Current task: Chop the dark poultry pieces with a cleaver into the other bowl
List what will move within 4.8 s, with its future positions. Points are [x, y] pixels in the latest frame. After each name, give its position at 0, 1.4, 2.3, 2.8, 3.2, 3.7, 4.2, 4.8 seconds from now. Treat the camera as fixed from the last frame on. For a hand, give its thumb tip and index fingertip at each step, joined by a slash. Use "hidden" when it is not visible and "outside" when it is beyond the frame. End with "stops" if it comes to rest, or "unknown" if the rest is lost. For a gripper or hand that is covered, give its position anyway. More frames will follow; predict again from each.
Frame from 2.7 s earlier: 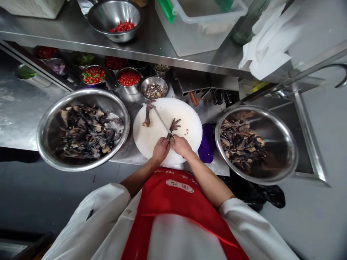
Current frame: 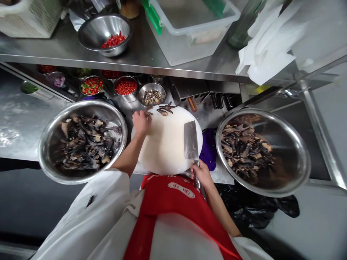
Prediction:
steel cleaver: [191, 143] [172, 140] [171, 130] [167, 134] [174, 125] [168, 136] [153, 160] [155, 158]
dark poultry foot: [147, 114] hidden [168, 149] [166, 149] [165, 147] [158, 169] [158, 177] [160, 175]
right hand: [191, 164]/[193, 165] [182, 164]/[180, 161] [183, 153]/[180, 148] [180, 152]/[178, 150] [184, 150]/[181, 147] [179, 163]/[176, 162] [168, 182]/[165, 178] [167, 182]/[165, 174]

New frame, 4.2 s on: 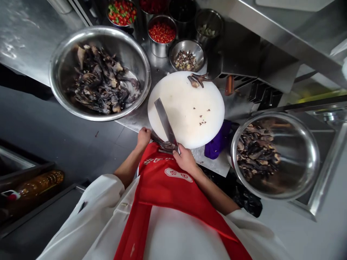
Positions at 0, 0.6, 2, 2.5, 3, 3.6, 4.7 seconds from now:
steel cleaver: [166, 125] [168, 124] [192, 115] [176, 91] [173, 96] [202, 110] [198, 121]
dark poultry foot: [198, 79] [198, 79] [198, 79] [198, 79] [198, 79] [198, 79] [223, 66]
dark poultry foot: [162, 144] [164, 144] [174, 103] [176, 103] [172, 113] [181, 112] hidden
left hand: [149, 130]/[149, 133] [151, 130]/[152, 132] [166, 119]/[166, 115] [170, 120]/[170, 116] [171, 120]/[171, 118] [180, 112]/[177, 109] [226, 73]/[226, 70]
right hand: [175, 150]/[172, 146] [174, 150]/[172, 143] [194, 141]/[192, 135] [181, 118]/[180, 112] [180, 122]/[178, 119] [197, 137]/[195, 133] [196, 146]/[195, 144]

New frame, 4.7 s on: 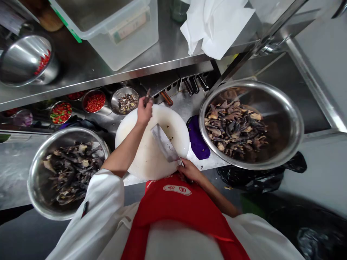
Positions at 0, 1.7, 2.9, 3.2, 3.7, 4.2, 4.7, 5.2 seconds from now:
steel cleaver: [165, 144] [156, 137] [156, 142] [158, 142] [159, 140] [159, 140] [159, 140] [151, 140]
dark poultry foot: hidden hidden hidden hidden hidden [98, 168] [97, 155] [139, 153]
right hand: [179, 168]/[177, 167] [164, 156]/[166, 154] [162, 163]/[165, 159] [164, 164]/[165, 157] [165, 163]/[165, 155] [166, 163]/[165, 155] [166, 163]/[165, 155] [163, 167]/[162, 159]

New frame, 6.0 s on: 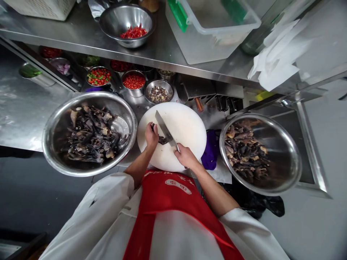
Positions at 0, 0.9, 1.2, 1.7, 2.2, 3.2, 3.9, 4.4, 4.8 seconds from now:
steel cleaver: [165, 130] [171, 130] [171, 125] [172, 109] [169, 130] [185, 148] [190, 156] [190, 153] [188, 153]
dark poultry foot: [161, 139] [168, 146] [169, 147] [169, 147] [168, 147] [171, 135] [175, 136] stops
left hand: [155, 125]/[153, 123] [166, 138]/[167, 137] [167, 136]/[168, 138] [167, 137]/[168, 138] [167, 137]/[167, 137] [171, 138]/[170, 130] [174, 145]/[174, 142] stops
right hand: [175, 150]/[174, 150] [176, 151]/[176, 145] [177, 149]/[176, 143] [178, 141]/[177, 133] [178, 150]/[177, 147] [190, 170]/[189, 171] [198, 179]/[194, 172] stops

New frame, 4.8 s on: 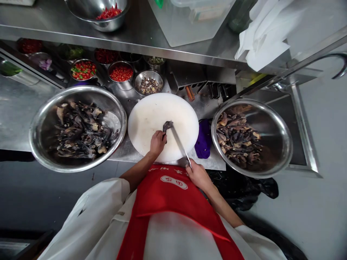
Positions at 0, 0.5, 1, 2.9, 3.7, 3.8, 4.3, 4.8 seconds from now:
steel cleaver: [180, 143] [184, 144] [179, 133] hidden [186, 130] stops
dark poultry foot: hidden hidden hidden hidden [86, 99] [83, 97] [77, 126] [140, 113]
left hand: [166, 136]/[166, 134] [165, 137]/[164, 131] [158, 140]/[160, 136] [212, 145]/[216, 139] [79, 110]/[83, 109] [76, 109]/[79, 108] [70, 136]/[73, 137] [137, 132]/[137, 127]
right hand: [188, 165]/[186, 160] [189, 162]/[192, 166] [184, 160]/[184, 157] unknown

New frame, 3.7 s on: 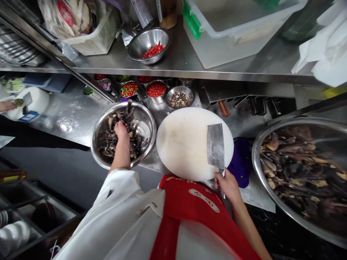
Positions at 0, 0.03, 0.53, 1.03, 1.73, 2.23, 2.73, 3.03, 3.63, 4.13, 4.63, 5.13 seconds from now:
steel cleaver: [216, 149] [216, 149] [216, 149] [214, 147] [206, 142] [198, 142] [195, 138] [197, 134] [196, 126] [188, 138] [193, 123] [189, 133]
dark poultry foot: [128, 113] [127, 111] [120, 135] [169, 128] [192, 150] [194, 149] [190, 147] [188, 148] [183, 146] [183, 150] [184, 143] [181, 142]
left hand: [123, 121]/[125, 120] [121, 121]/[123, 120] [115, 142]/[116, 143] [164, 146]/[165, 140] [197, 164]/[196, 158] [202, 166]/[200, 161] [194, 163]/[194, 158] [192, 164]/[191, 159] [185, 159]/[185, 154] [182, 160]/[182, 155] [178, 139]/[177, 139] [174, 135]/[173, 136]
right hand: [215, 173]/[217, 175] [215, 172]/[217, 175] [215, 172]/[217, 176] [213, 173]/[214, 171] [207, 173]/[208, 161] [202, 167]/[202, 159] [202, 167]/[200, 156] [202, 163]/[200, 153] [201, 162]/[200, 150] [197, 162]/[194, 154] [203, 155]/[201, 145] [200, 156]/[197, 150]

